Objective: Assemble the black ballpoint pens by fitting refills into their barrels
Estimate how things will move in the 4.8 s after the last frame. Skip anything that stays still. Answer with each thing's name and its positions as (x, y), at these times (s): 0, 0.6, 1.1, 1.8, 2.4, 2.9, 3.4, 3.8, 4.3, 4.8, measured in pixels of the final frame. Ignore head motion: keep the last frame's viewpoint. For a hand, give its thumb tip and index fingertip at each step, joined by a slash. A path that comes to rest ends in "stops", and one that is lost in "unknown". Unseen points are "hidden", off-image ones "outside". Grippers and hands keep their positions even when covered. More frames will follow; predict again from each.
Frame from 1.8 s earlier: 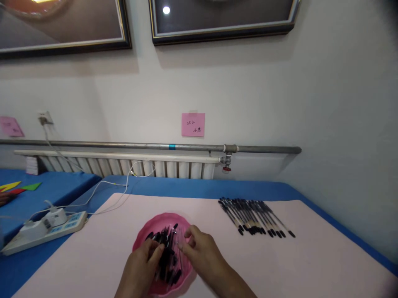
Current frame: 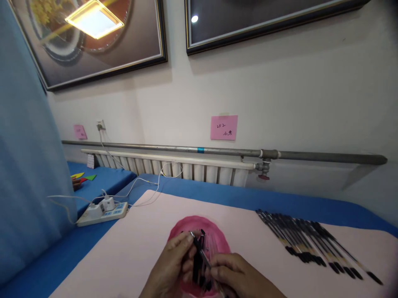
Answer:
black pen with clear barrel: (206, 261) (205, 260) (205, 260) (206, 261) (214, 244) (205, 260) (215, 244) (219, 243) stops
left hand: (194, 233)/(197, 246) (190, 229)/(190, 234) (189, 227)/(189, 231) (191, 229)/(191, 230) (195, 236)/(188, 231) (174, 221)/(173, 231) (215, 258)/(217, 269) (223, 261)/(223, 282) (223, 259)/(212, 269) (224, 258)/(214, 272)
right hand: (213, 272)/(217, 283) (206, 265)/(201, 278) (206, 266)/(210, 265) (205, 259)/(209, 269) (216, 246)/(220, 253) (210, 263)/(216, 274) (211, 242)/(215, 254) (217, 240)/(219, 246) (219, 235)/(222, 244) (218, 237)/(222, 245)

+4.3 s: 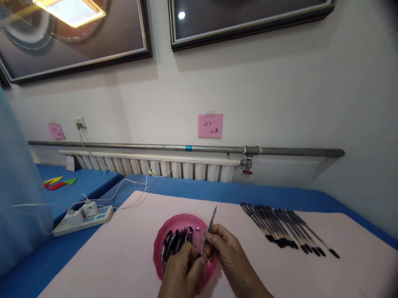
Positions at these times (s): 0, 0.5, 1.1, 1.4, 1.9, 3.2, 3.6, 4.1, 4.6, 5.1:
black pen with clear barrel: (207, 234) (207, 237) (207, 237) (208, 236) (215, 230) outside (245, 296) outside hidden hidden
left hand: (209, 253)/(199, 265) (209, 253)/(201, 267) (209, 251)/(201, 266) (203, 249)/(208, 259) (215, 253)/(210, 262) (187, 201)/(183, 211) unknown
right hand: (205, 230)/(208, 239) (204, 232)/(208, 240) (204, 233)/(208, 240) (207, 232)/(210, 236) (211, 230)/(215, 238) outside (246, 293)/outside (244, 275)/(244, 287) (273, 254)/(268, 256) (254, 231)/(257, 230)

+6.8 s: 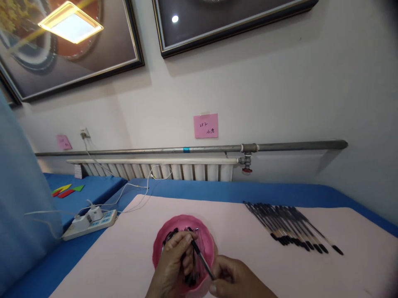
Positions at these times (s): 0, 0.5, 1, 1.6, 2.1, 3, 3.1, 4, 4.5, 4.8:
black pen with clear barrel: (205, 263) (205, 263) (205, 263) (209, 257) (209, 255) (219, 250) (220, 249) (225, 244) (227, 244) (231, 243)
left hand: (191, 233)/(195, 236) (188, 231)/(192, 232) (190, 231)/(194, 231) (178, 224)/(177, 236) (191, 234)/(193, 237) (181, 233)/(179, 233) (187, 236)/(189, 239) (227, 261)/(216, 272) (227, 263)/(217, 275) (214, 250)/(214, 271)
right hand: (213, 288)/(219, 283) (209, 262)/(208, 274) (209, 268)/(211, 287) (210, 260)/(217, 267) (214, 257)/(217, 269) (218, 250)/(219, 260) (218, 247)/(221, 258) (222, 244)/(230, 255) (223, 246)/(228, 255) (231, 239)/(228, 243)

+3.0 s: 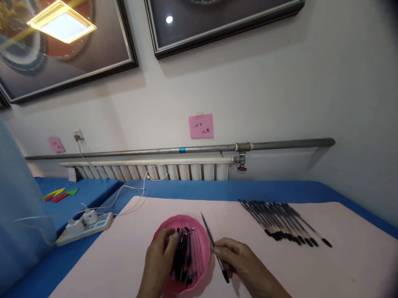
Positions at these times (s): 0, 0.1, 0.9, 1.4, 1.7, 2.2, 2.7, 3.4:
black pen with clear barrel: (215, 248) (216, 247) (221, 242) (222, 242) (226, 240) (213, 262) (210, 282) hidden
left hand: (178, 233)/(177, 233) (184, 235)/(186, 238) (223, 259)/(213, 270) (223, 260)/(214, 273) (210, 248)/(211, 269) (190, 238)/(192, 239) (153, 221)/(155, 226) (176, 234)/(178, 231)
right hand: (214, 248)/(216, 258) (214, 245)/(218, 256) (218, 242)/(225, 253) (219, 244)/(224, 253) (226, 237)/(224, 241) (219, 278)/(220, 277) outside (247, 230)/(242, 228)

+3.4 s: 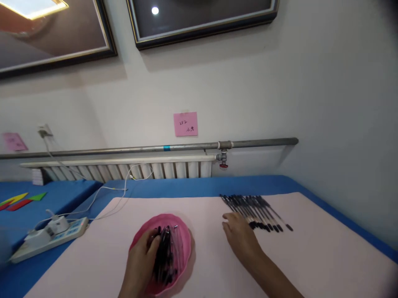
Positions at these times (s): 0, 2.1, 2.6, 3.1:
left hand: (158, 234)/(161, 230) (172, 234)/(177, 238) (165, 231)/(174, 229) (164, 229)/(167, 234)

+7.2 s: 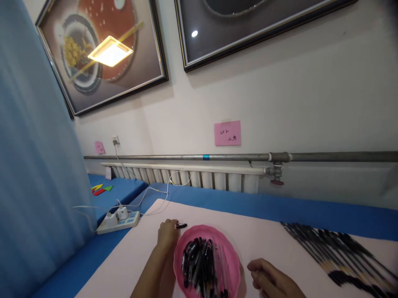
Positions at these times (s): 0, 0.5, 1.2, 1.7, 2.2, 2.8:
black pen cap: (181, 226) (214, 249) hidden hidden outside outside
left hand: (180, 222)/(180, 221) (212, 262)/(214, 255) unknown

